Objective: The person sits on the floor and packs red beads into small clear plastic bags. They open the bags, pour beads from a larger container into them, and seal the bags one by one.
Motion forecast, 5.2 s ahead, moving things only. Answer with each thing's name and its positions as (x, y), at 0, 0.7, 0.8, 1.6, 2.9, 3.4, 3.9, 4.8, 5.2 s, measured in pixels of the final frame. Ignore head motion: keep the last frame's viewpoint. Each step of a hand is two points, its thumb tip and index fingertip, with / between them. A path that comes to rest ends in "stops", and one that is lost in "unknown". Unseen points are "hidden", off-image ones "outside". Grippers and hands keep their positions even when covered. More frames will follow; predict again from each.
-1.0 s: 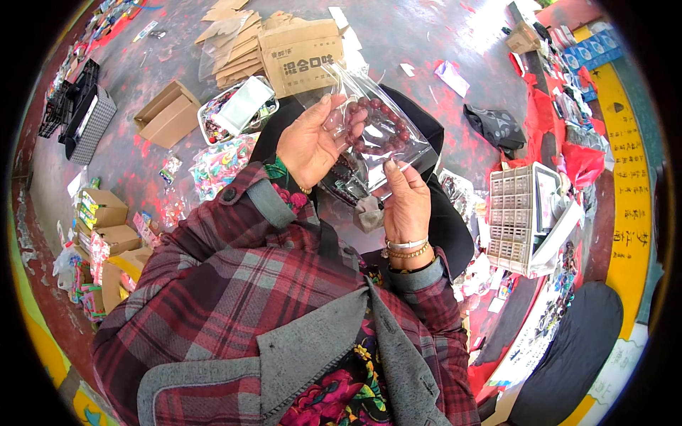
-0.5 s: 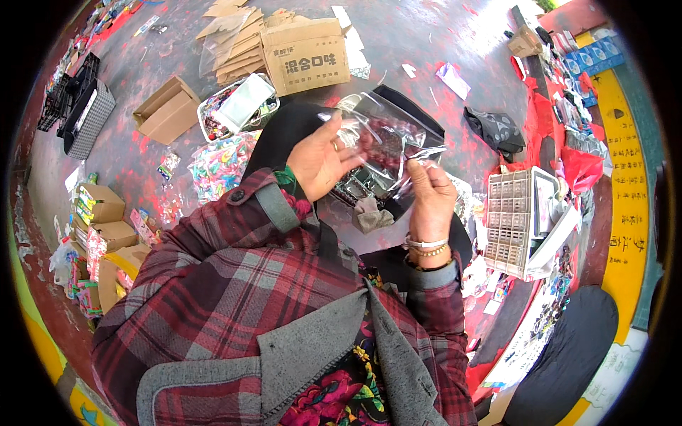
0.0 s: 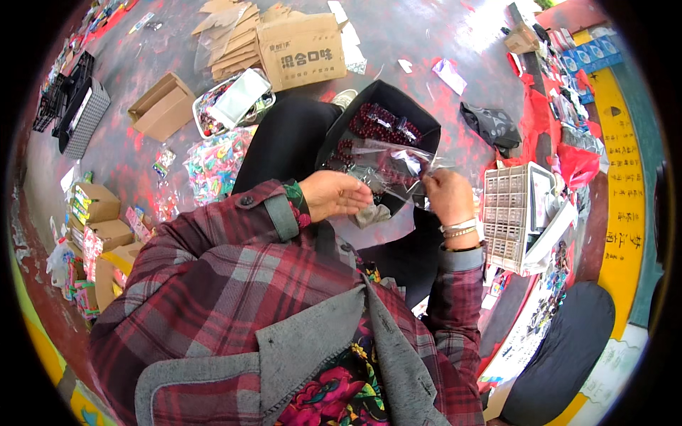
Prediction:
clear plastic bag with red bead bracelet: (390, 170) (361, 147) (359, 148) (369, 175) (368, 184) (372, 193) (372, 184) (375, 187) (370, 192)
left hand: (360, 186)/(368, 194) (340, 132)/(358, 133) (339, 129)/(357, 131) (368, 166)/(380, 166) (368, 155)/(386, 152) (362, 145)/(385, 141) (359, 140)/(371, 142) (378, 168)/(385, 154) (380, 168)/(382, 170)
right hand: (427, 174)/(436, 181) (380, 175)/(373, 177) (376, 178)/(368, 180) (411, 168)/(407, 153) (419, 173)/(414, 160) (432, 177)/(423, 163) (436, 176)/(418, 173) (400, 179)/(405, 177) (399, 186)/(402, 183)

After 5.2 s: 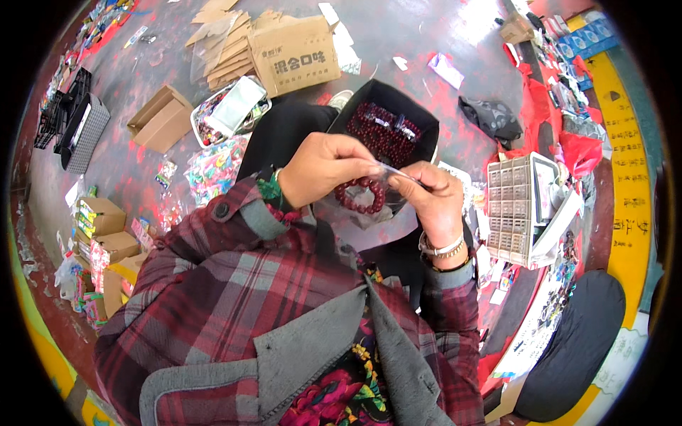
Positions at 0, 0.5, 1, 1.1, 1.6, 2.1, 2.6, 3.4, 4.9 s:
clear plastic bag with red bead bracelet: (363, 192) (373, 183) (380, 192) (380, 194) (371, 198) (378, 199) (384, 170) (400, 160) (354, 153)
left hand: (372, 167)/(374, 169) (362, 145)/(373, 166) (383, 200)/(383, 186) (379, 201)/(380, 190) (346, 185)/(347, 177) (338, 132)/(365, 159) (361, 160)/(377, 162) (348, 175)/(353, 175) (337, 151)/(349, 151)
right hand: (394, 184)/(396, 181) (415, 186)/(412, 184) (396, 196)/(397, 190) (393, 200)/(395, 195) (407, 200)/(408, 198) (445, 177)/(428, 178) (442, 170)/(420, 162) (411, 180)/(414, 186) (365, 186)/(358, 187)

